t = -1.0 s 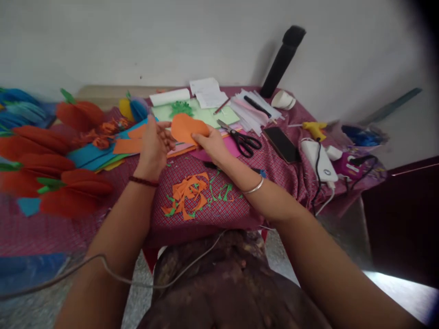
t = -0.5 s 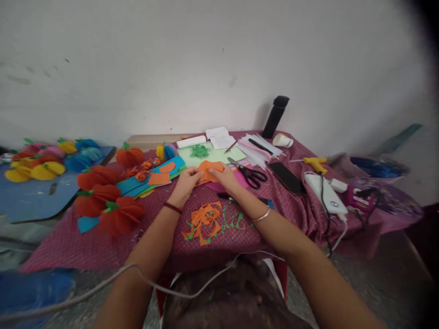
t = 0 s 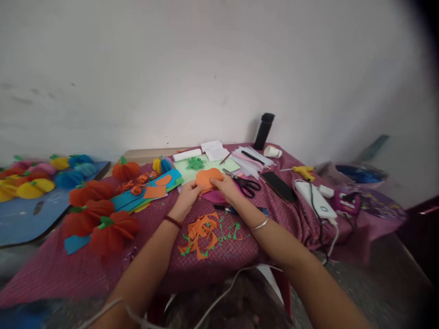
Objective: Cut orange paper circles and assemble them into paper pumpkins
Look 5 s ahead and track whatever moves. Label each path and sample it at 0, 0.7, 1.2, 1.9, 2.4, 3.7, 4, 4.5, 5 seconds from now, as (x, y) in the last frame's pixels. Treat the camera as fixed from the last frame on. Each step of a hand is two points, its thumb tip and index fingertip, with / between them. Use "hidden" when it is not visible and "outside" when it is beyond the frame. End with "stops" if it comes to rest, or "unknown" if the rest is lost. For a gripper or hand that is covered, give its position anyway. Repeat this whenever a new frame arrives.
orange pumpkin-shaped paper cutout: (209, 179) (204, 177) (202, 177) (193, 179) (191, 184) (177, 176) stops
black and purple scissors: (242, 184) (242, 184) (242, 184) (240, 181) (242, 184) (211, 194) stops
left hand: (207, 185)/(204, 190) (198, 178)/(195, 181) (206, 180)/(202, 174) (199, 179)/(195, 176) (200, 179)/(195, 178) (188, 175)/(184, 171) stops
right hand: (211, 181)/(210, 176) (215, 176)/(217, 179) (213, 177)/(215, 180) (247, 190)/(243, 180) (243, 194)/(237, 179) (219, 205)/(212, 186) stops

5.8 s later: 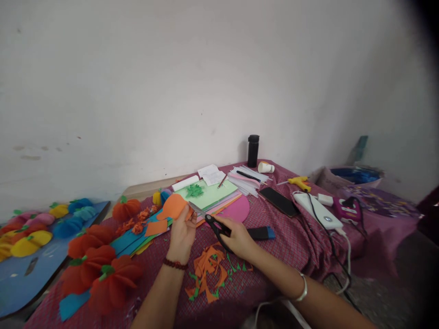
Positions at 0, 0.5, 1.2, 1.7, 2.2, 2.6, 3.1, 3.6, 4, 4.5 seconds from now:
orange pumpkin-shaped paper cutout: (176, 207) (176, 207) (175, 207) (176, 207) (177, 207) (177, 207) (176, 207) (176, 207) (176, 207) (191, 196)
black and purple scissors: (213, 223) (213, 223) (213, 223) (213, 223) (213, 223) (213, 223) (213, 223) (213, 223) (213, 223) (221, 206)
right hand: (220, 234)/(211, 216) (221, 234)/(211, 215) (220, 234)/(211, 216) (221, 234)/(212, 216) (221, 235)/(211, 217) (221, 235)/(211, 217) (221, 235)/(212, 218) (220, 235)/(212, 218) (220, 235)/(212, 218) (228, 218)/(221, 205)

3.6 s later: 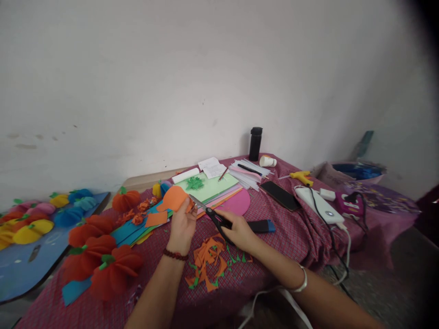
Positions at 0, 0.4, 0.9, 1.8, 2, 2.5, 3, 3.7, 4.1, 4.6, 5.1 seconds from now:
orange pumpkin-shaped paper cutout: (176, 198) (176, 198) (192, 188) (195, 200) (195, 197) (204, 199) (214, 196) (208, 201) (204, 224) stops
black and purple scissors: (213, 216) (213, 215) (222, 198) (234, 192) (232, 192) (239, 194) stops
orange rectangular paper piece: (156, 218) (156, 218) (156, 218) (156, 218) (156, 218) (156, 218) (147, 222) (187, 207) (199, 203) (208, 204) (208, 203)
left hand: (189, 199)/(186, 197) (189, 199)/(186, 197) (190, 199)/(187, 201) (195, 201)/(191, 201) (196, 203)/(193, 202) (202, 201)/(202, 204) (166, 209)/(161, 202) (196, 201)/(192, 198) (197, 200)/(197, 198) (216, 210)/(213, 197) (203, 197)/(211, 206)
right hand: (220, 227)/(212, 210) (220, 227)/(212, 210) (229, 211)/(222, 197) (241, 205)/(234, 190) (239, 201)/(236, 191) (205, 201)/(203, 198) (216, 195)/(218, 195) (217, 201)/(209, 199) (211, 194)/(210, 204) (214, 193)/(218, 199) (212, 198)/(215, 200)

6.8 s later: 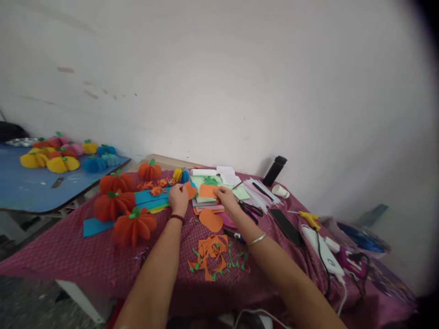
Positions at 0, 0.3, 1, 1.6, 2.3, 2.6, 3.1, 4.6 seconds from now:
orange pumpkin-shaped paper cutout: (211, 220) (211, 220) (211, 220) (211, 220) (222, 206) (225, 206) (227, 205) (229, 199)
orange rectangular paper piece: (209, 191) (179, 173) (168, 184) stops
creased orange pumpkin-shaped paper cutout: (190, 190) (183, 186) (216, 192) (232, 200) (230, 209) (228, 207) (226, 204) (228, 199)
left hand: (185, 187)/(187, 189) (178, 186)/(181, 184) (216, 190)/(216, 184) (207, 217)/(205, 214) (221, 200)/(216, 199) (228, 201)/(226, 199) (228, 201)/(222, 193) (223, 196)/(219, 199)
right hand: (214, 191)/(218, 195) (187, 171)/(189, 171) (219, 193)/(220, 195) (237, 199)/(239, 201) (234, 199)/(234, 203) (233, 200)/(233, 202) (235, 198)/(235, 203) (242, 196)/(242, 202)

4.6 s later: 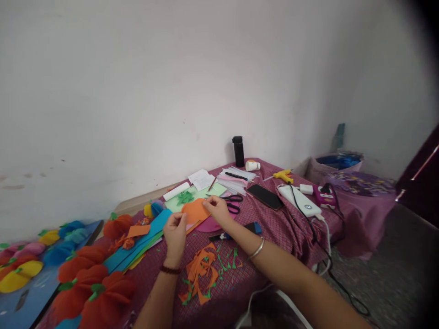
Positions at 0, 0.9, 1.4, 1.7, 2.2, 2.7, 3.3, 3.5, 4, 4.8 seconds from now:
orange pumpkin-shaped paper cutout: (195, 212) (196, 213) (193, 216) (194, 218) (196, 216) (187, 212) (187, 212) (187, 212) (188, 211) (197, 213)
left hand: (186, 214)/(186, 218) (188, 214)/(183, 213) (185, 214)/(178, 208) (189, 215)/(188, 210) (197, 217)/(197, 217) (192, 216)/(191, 213) (193, 216)/(191, 213) (193, 216)/(192, 214) (185, 211)/(187, 212) (199, 219)/(198, 215)
right hand: (204, 202)/(209, 207) (205, 202)/(210, 207) (200, 208)/(200, 210) (199, 210)/(202, 213) (200, 206)/(203, 210) (194, 222)/(192, 204) (194, 220)/(192, 215) (194, 218)/(195, 220) (195, 214)/(199, 220) (197, 213)/(200, 210)

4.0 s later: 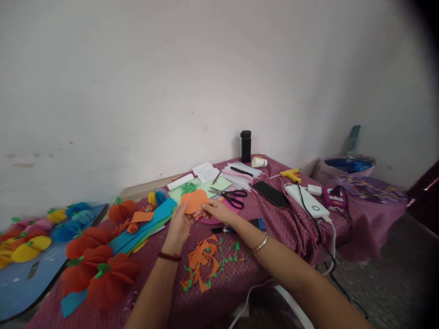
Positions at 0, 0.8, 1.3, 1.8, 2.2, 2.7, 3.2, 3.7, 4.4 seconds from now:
orange pumpkin-shaped paper cutout: (194, 201) (202, 204) (197, 206) (196, 207) (187, 206) (184, 206) (179, 203) stops
black and purple scissors: (230, 196) (230, 196) (230, 196) (230, 196) (227, 192) (226, 196) (217, 196) (199, 209) (200, 212)
creased orange pumpkin-shaped paper cutout: (194, 201) (202, 204) (197, 206) (196, 207) (187, 206) (184, 206) (179, 203) stops
left hand: (190, 201)/(192, 202) (204, 210)/(203, 206) (196, 204)/(195, 200) (200, 206)/(200, 202) (190, 203)/(187, 201) (186, 203)/(186, 197) (181, 201)/(181, 196) (178, 201)/(174, 194) (180, 202)/(177, 194)
right hand: (200, 205)/(203, 211) (202, 204)/(204, 202) (202, 204)/(206, 205) (200, 207)/(204, 208) (220, 197)/(218, 190) (234, 203)/(229, 193) (216, 206)/(214, 193) (202, 216)/(197, 207) (202, 219)/(197, 210)

